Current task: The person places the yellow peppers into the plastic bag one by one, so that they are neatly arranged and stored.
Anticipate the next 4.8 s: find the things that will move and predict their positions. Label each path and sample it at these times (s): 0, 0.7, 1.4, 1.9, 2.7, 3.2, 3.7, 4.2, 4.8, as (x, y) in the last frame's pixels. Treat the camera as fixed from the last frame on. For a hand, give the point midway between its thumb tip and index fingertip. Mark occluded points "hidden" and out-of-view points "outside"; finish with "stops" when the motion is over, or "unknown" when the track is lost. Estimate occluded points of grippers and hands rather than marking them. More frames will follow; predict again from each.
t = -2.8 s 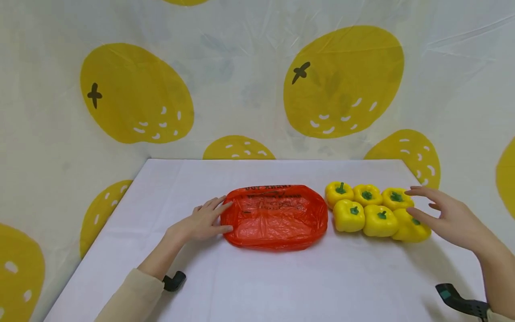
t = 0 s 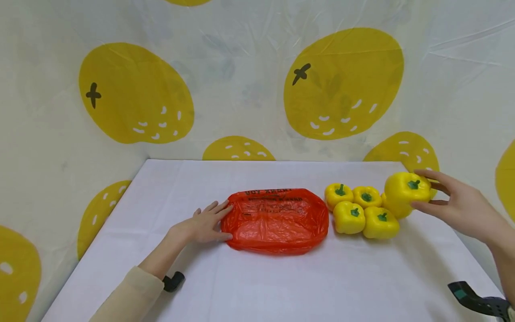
yellow bell pepper: (407, 191) (350, 181) (298, 191) (274, 198) (251, 200) stops
right hand: (419, 188) (359, 181) (306, 190) (281, 197) (257, 199) (254, 196) (270, 198) (293, 203) (344, 189)

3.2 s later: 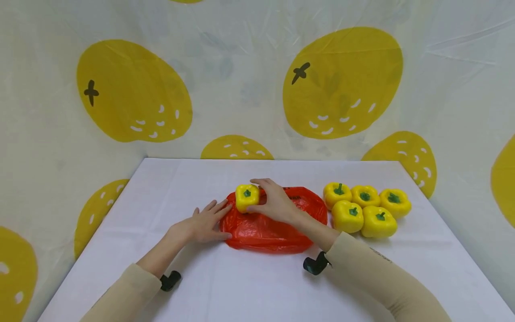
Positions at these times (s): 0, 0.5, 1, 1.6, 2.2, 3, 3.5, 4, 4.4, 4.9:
yellow bell pepper: (394, 202) (394, 202) (394, 202) (394, 202) (394, 202) (394, 202) (396, 204) (401, 199) (402, 188) (389, 179)
right hand: (253, 195) (269, 197) (292, 203) (342, 188) (395, 181) (401, 195) (400, 200) (406, 193) (410, 182) (397, 174)

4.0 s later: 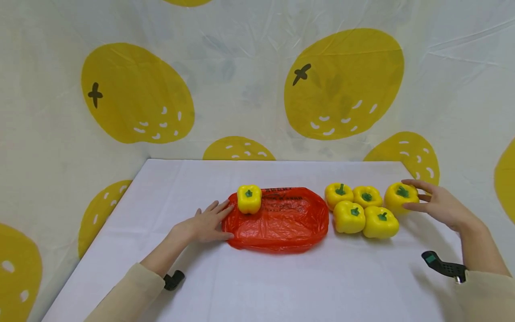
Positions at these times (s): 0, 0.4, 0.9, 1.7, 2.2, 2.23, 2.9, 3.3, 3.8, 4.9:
yellow bell pepper: (402, 198) (403, 187) (390, 178) (344, 177) (317, 186) (315, 187) (284, 203) (268, 215) (253, 220) (247, 223)
right hand: (408, 193) (412, 182) (399, 174) (351, 175) (323, 185) (321, 186) (291, 203) (275, 213) (260, 218) (258, 220)

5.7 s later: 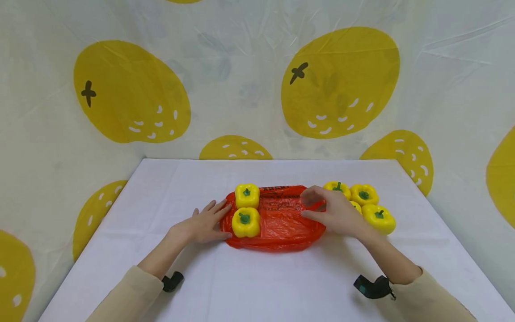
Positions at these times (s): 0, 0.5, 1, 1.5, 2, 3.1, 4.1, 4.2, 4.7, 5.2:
yellow bell pepper: (379, 219) (379, 219) (379, 219) (379, 219) (377, 220) (387, 209) (323, 178) (316, 177) (291, 187) (283, 193)
right hand: (306, 208) (344, 198) (376, 201) (379, 213) (379, 217) (391, 206) (327, 176) (321, 176) (295, 185) (286, 192)

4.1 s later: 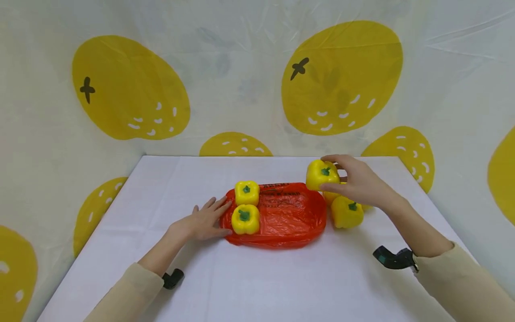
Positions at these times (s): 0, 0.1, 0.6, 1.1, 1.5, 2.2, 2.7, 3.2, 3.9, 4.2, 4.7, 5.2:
yellow bell pepper: (323, 175) (316, 175) (291, 184) (283, 191) (277, 194) (272, 197) stops
right hand: (327, 174) (321, 174) (294, 183) (286, 190) (279, 193) (276, 195) (282, 194) (310, 189) (359, 176) (373, 181) (375, 193) (372, 194)

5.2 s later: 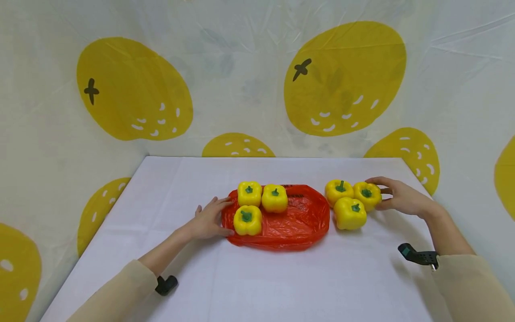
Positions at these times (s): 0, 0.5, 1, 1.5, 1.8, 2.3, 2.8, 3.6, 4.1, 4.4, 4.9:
yellow bell pepper: (368, 196) (375, 185) (375, 173) (357, 171) (342, 176) (317, 189) (299, 207) (286, 220) (279, 223) stops
right hand: (375, 195) (384, 184) (386, 173) (368, 172) (352, 177) (327, 190) (310, 208) (295, 220) (289, 224) (286, 223) (295, 219)

